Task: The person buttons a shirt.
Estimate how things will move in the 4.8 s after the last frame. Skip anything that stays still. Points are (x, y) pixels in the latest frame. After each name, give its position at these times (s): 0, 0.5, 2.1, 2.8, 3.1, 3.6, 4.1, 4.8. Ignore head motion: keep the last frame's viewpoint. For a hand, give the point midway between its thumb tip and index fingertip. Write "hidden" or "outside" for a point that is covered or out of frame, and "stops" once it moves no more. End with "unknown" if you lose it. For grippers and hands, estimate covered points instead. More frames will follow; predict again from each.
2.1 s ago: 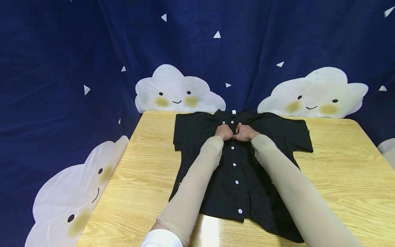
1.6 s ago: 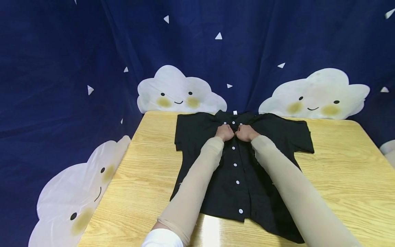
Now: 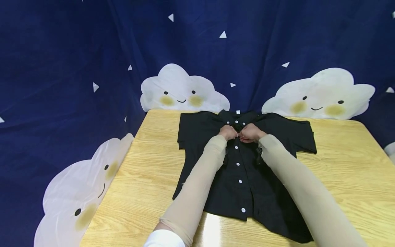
left hand: (236, 136) (236, 135) (237, 136) (237, 136) (237, 135) (235, 135) (234, 141) (238, 145)

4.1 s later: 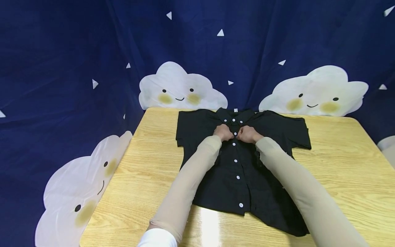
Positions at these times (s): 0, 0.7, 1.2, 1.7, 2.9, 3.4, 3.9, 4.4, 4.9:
left hand: (232, 138) (236, 142) stops
right hand: (240, 138) (241, 138) (242, 147) (241, 148) (243, 147) (241, 145) (240, 145) stops

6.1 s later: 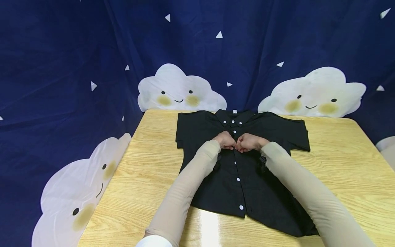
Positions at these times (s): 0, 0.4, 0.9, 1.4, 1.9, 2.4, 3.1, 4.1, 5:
left hand: (235, 146) (235, 146) (235, 146) (233, 148) (234, 148) (230, 154) (234, 163) (238, 166) (235, 162)
right hand: (240, 149) (239, 149) (239, 149) (239, 148) (242, 151) (241, 157) (240, 166) stops

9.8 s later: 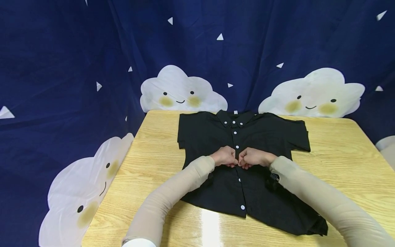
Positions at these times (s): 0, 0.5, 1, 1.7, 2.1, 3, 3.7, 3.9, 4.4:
left hand: (236, 162) (236, 164) (236, 165) (235, 171) (236, 175) (236, 180) (237, 179) (239, 180) (240, 185)
right hand: (243, 165) (243, 165) (242, 165) (245, 170) (247, 175) (247, 181) (245, 184) stops

